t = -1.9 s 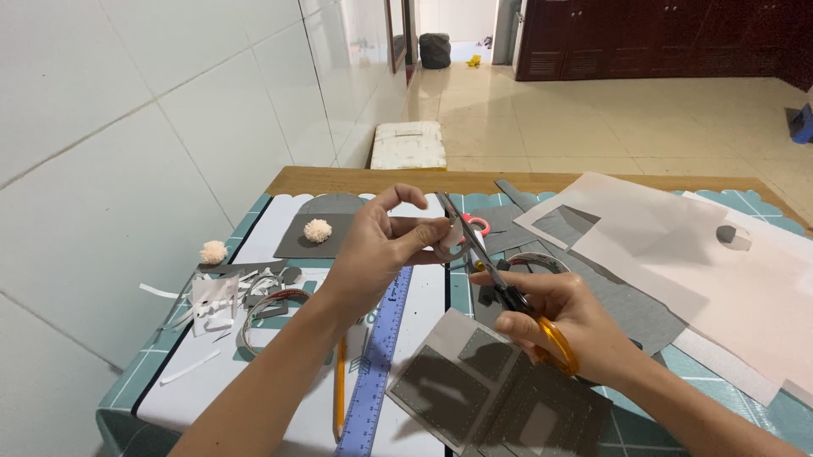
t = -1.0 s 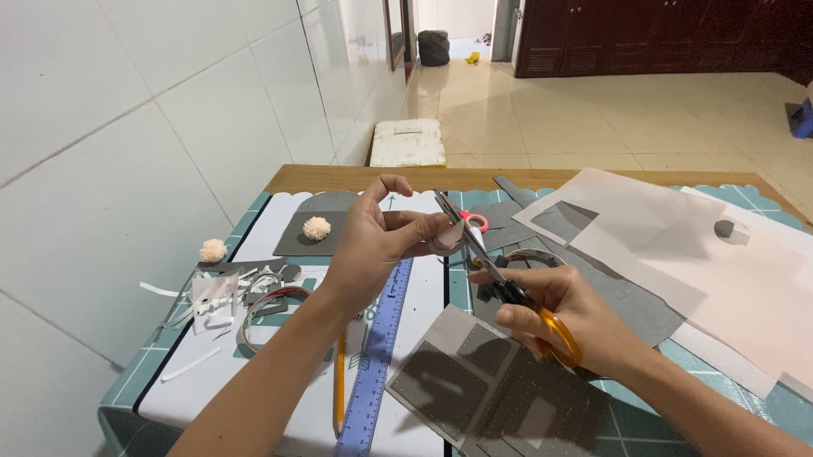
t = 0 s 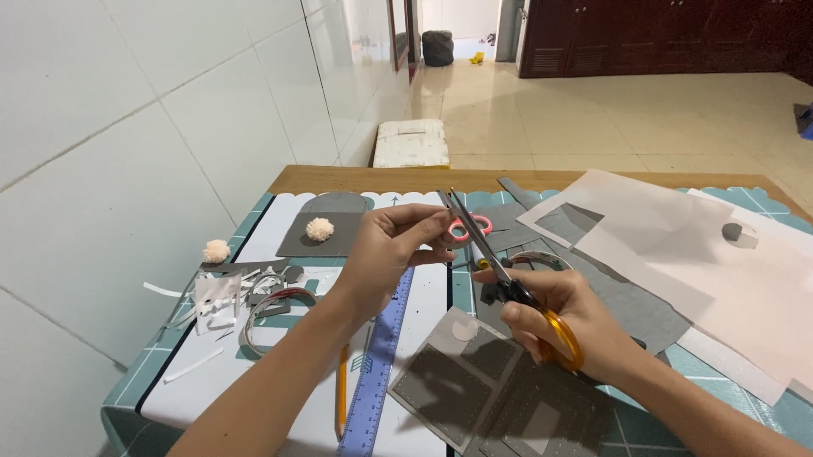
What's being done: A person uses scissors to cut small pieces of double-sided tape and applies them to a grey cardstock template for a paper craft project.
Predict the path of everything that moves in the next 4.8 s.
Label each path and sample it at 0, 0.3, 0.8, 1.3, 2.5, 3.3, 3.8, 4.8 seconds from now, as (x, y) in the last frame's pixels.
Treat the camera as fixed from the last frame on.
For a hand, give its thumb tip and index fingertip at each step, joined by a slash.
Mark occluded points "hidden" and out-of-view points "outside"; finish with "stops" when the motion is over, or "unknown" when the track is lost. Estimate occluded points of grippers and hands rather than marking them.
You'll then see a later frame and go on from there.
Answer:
orange-handled scissors: (511, 288) (512, 291) (515, 290) (513, 292) (508, 293) (559, 244) (565, 240) (567, 235)
grey cardstock ring: (455, 228) (451, 233) (456, 233) (453, 236) (445, 229) (503, 257) (505, 260) (507, 266)
left hand: (448, 217)/(461, 215) (447, 216)/(459, 217) (453, 220)/(464, 224) (450, 220)/(460, 227) (441, 213)/(440, 208) (492, 266)/(494, 240) (490, 272)/(494, 251) (489, 268)/(493, 239)
right hand: (501, 308)/(471, 285) (501, 312)/(469, 288) (508, 308)/(469, 289) (506, 314)/(470, 288) (492, 318)/(470, 286) (513, 274)/(526, 221) (519, 270)/(537, 211) (523, 259)/(524, 213)

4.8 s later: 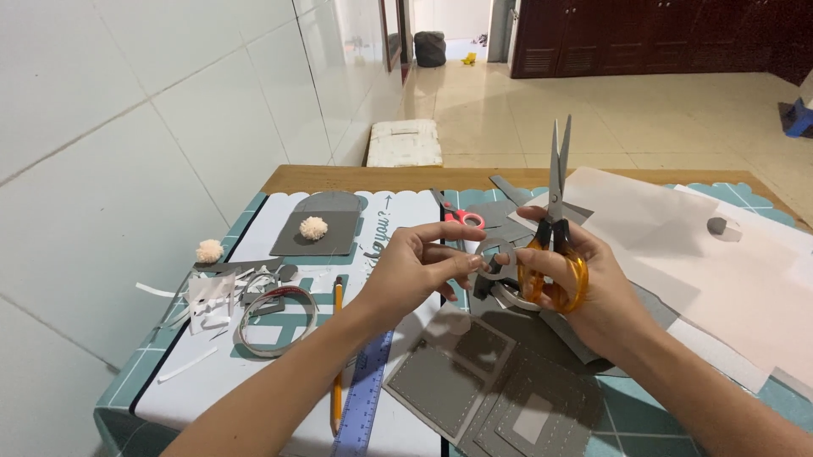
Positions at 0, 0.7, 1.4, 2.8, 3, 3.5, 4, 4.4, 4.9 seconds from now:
orange-handled scissors: (555, 228) (541, 241) (541, 240) (499, 291) (495, 292) (491, 293) stops
grey cardstock ring: (497, 260) (503, 273) (502, 274) (471, 221) (474, 223) (479, 231) stops
left hand: (480, 263)/(484, 234) (495, 277)/(498, 255) (481, 274)/(500, 239) (447, 226)/(421, 217) (445, 231)/(393, 225) (453, 238)/(394, 241) (456, 241)/(397, 246) (457, 245)/(397, 257) (462, 236)/(396, 257)
right hand: (513, 253)/(513, 209) (507, 265)/(495, 225) (512, 256)/(497, 223) (473, 307)/(457, 277) (473, 305)/(449, 273) (468, 306)/(449, 266) (464, 306)/(449, 258) stops

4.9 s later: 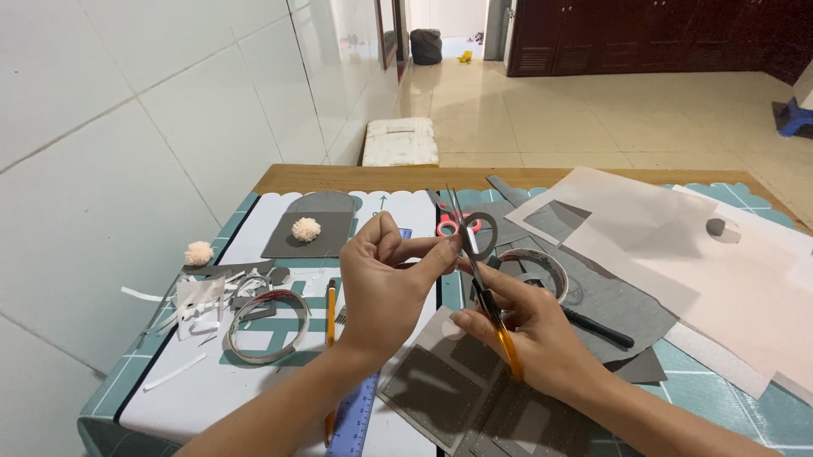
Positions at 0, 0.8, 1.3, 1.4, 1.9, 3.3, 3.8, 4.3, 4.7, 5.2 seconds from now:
left hand: (457, 239)/(389, 262) (457, 239)/(391, 263) (446, 228)/(406, 229) (445, 231)/(406, 228) (451, 240)/(415, 236) (446, 231)/(404, 224) (449, 236)/(419, 233) (453, 237)/(418, 239) (447, 235)/(414, 230) (452, 237)/(411, 236)

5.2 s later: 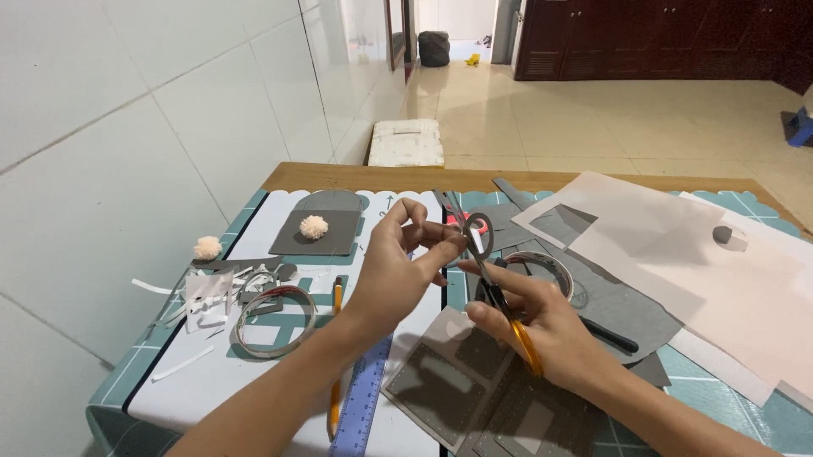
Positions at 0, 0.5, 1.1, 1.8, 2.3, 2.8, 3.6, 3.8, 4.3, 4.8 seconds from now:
grey cardstock ring: (478, 236) (481, 237) (480, 235) (480, 238) (481, 237) (478, 240) (479, 235) (480, 235) (481, 233) (472, 255)
left hand: (460, 237)/(420, 235) (465, 242)/(427, 240) (458, 239)/(429, 234) (460, 239)/(421, 233) (458, 243)/(427, 241) (458, 237)/(423, 225) (461, 243)/(426, 236) (462, 243)/(427, 237) (461, 245)/(433, 238) (432, 209)/(455, 218)
right hand: (469, 303)/(449, 266) (468, 306)/(453, 258) (467, 307)/(454, 263) (470, 306)/(451, 264) (467, 304)/(451, 261) (466, 307)/(456, 259) (466, 304)/(449, 259) (464, 304)/(449, 260) (466, 303)/(462, 262) (481, 327)/(445, 294)

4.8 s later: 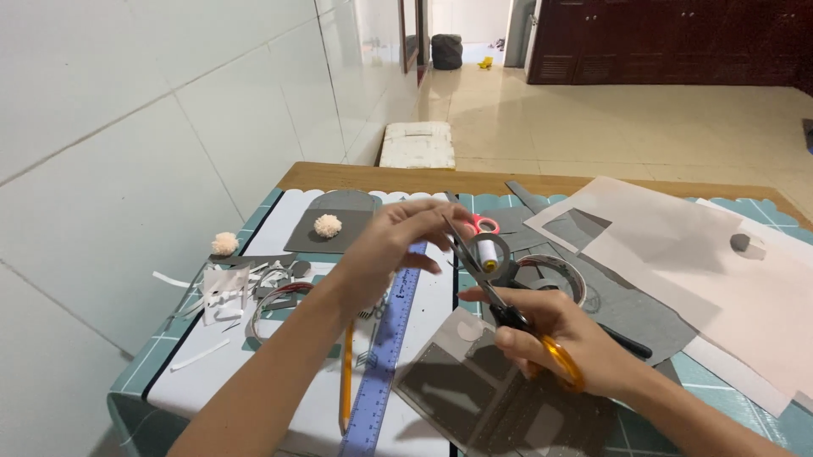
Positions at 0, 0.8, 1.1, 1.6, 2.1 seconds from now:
orange-handled scissors: (506, 312) (506, 303) (510, 294) (534, 275) (567, 260)
grey cardstock ring: (486, 258) (460, 216) (456, 202) (454, 205) (507, 274)
left hand: (449, 211)/(470, 221) (444, 209)/(434, 194) (435, 201)/(415, 194) (440, 217)/(447, 199) (494, 281)/(515, 264)
right hand: (495, 329)/(459, 296) (493, 319)/(459, 286) (490, 308)/(472, 278) (507, 283)/(492, 258) (526, 272)/(538, 223)

